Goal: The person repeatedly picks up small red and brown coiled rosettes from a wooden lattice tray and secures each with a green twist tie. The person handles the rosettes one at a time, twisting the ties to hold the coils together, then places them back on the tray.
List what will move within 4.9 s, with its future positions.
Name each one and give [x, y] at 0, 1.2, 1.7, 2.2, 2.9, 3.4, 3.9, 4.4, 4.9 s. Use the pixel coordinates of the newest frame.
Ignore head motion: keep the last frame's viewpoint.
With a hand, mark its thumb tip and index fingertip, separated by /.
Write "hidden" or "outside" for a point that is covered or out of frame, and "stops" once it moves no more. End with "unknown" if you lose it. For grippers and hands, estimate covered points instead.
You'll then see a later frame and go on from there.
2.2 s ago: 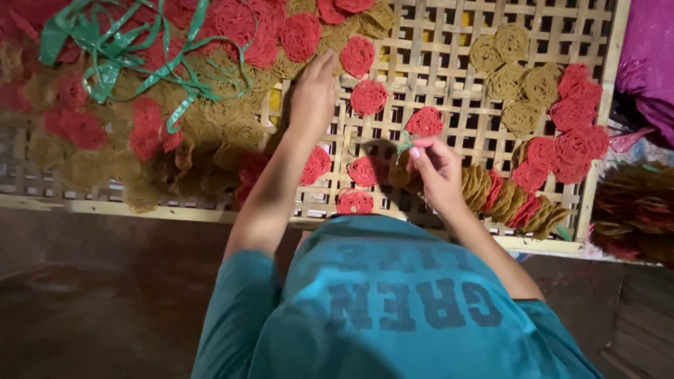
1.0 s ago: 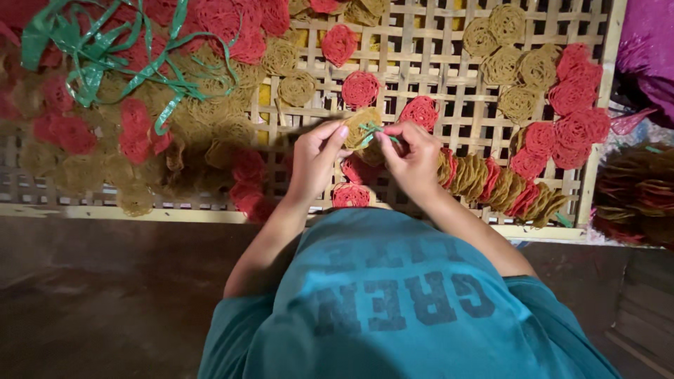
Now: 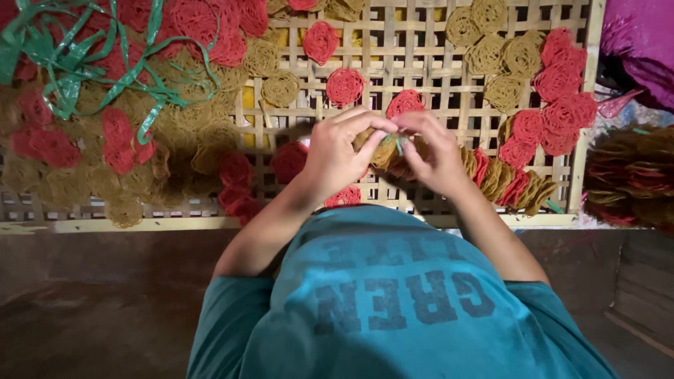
string of brown and red rosettes on green tie: [472, 168] [485, 161] [494, 168] [471, 169] [470, 172] [470, 175] [472, 173] [463, 171] [467, 169]
brown coiled rosette: [503, 92] [503, 92] [347, 28] [361, 125] [372, 148] [381, 151] hidden hidden hidden
brown coiled rosette: [487, 55] [487, 55] [487, 55] [487, 55] [487, 55] [487, 55] [331, 85] [349, 117] [357, 116]
brown coiled rosette: [521, 56] [536, 45] [389, 66] [365, 87] stops
brown coiled rosette: hidden hidden [388, 29] [343, 66] stops
left hand: [386, 133]/[391, 126] [518, 79]/[551, 34] [323, 1]/[361, 11] [342, 112]/[367, 102] [362, 139]/[365, 127] [373, 118]/[375, 103] [314, 89]/[322, 80] [333, 122]/[339, 109] [344, 124]/[346, 106]
right hand: [403, 144]/[397, 128] [405, 145]/[399, 152] [412, 131]/[410, 128] [373, 137]/[384, 133] [384, 148]/[387, 140] [390, 146]/[387, 146] [393, 138]/[387, 127] [380, 134]/[387, 131] [379, 135]/[385, 132]

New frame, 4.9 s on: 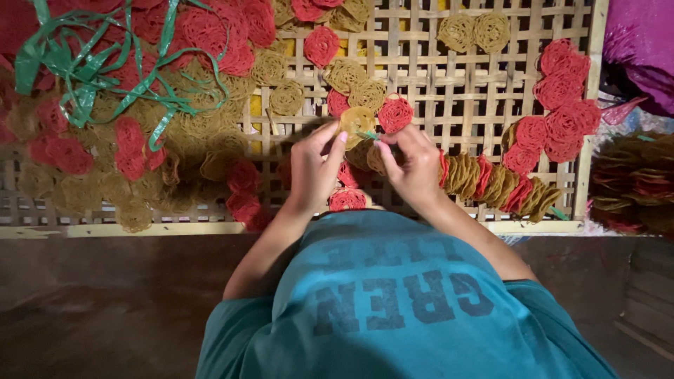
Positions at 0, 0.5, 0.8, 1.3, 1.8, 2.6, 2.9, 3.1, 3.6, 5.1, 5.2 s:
brown coiled rosette: [357, 125] [374, 134] [371, 156] [388, 151] hidden hidden hidden hidden hidden hidden hidden
brown coiled rosette: hidden hidden hidden hidden [353, 134] [354, 135] [354, 136] [354, 135] [364, 140] [377, 160] [381, 160]
left hand: [344, 133]/[346, 116] [362, 143]/[367, 130] [365, 134]/[367, 132] [360, 132]/[362, 115] [344, 137]/[340, 122] [349, 142]/[341, 123] [350, 143]/[343, 122] [350, 143]/[343, 122] [361, 150]/[357, 129] [377, 140]/[375, 138] [359, 126]/[361, 115]
right hand: [379, 143]/[385, 140] [379, 143]/[387, 131] [392, 151]/[390, 141] [418, 134]/[400, 134] [411, 142]/[403, 141] [379, 152]/[384, 151] [379, 151]/[383, 150] [379, 151]/[383, 150] [377, 153]/[382, 150] [382, 154]/[380, 144] [392, 144]/[385, 145]

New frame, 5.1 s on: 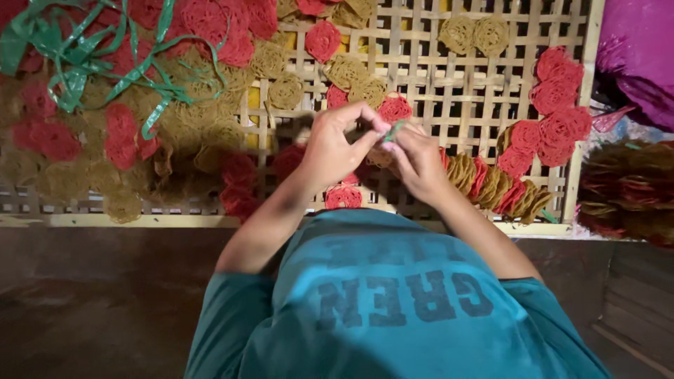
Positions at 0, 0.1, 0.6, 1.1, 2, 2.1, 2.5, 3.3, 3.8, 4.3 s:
brown coiled rosette: [380, 153] [384, 153] [398, 141] [393, 142] hidden hidden hidden hidden hidden hidden
red coiled rosette: [355, 168] [355, 168] [355, 168] [352, 167] [345, 152] [349, 152] [358, 154] [373, 149] [389, 139] [376, 142]
red coiled rosette: [343, 199] [343, 199] [343, 199] [343, 199] hidden hidden hidden hidden [349, 168] [341, 143]
red coiled rosette: [289, 162] [290, 162] [294, 163] [290, 145] stops
left hand: [382, 132]/[380, 130] [365, 117]/[368, 106] [299, 182]/[288, 154] [358, 184]/[337, 156] [330, 158]/[344, 138] [335, 156]/[349, 138] [345, 168]/[363, 146] [370, 138]/[377, 131] [349, 177]/[340, 154] [327, 149]/[331, 124]
right hand: [386, 147]/[384, 136] [395, 137]/[388, 138] [438, 129]/[430, 116] [422, 134]/[418, 127] [375, 163]/[375, 155] [373, 166]/[372, 157] [371, 168]/[370, 157] [382, 151]/[380, 140] [408, 140]/[399, 134] [370, 162]/[370, 158]

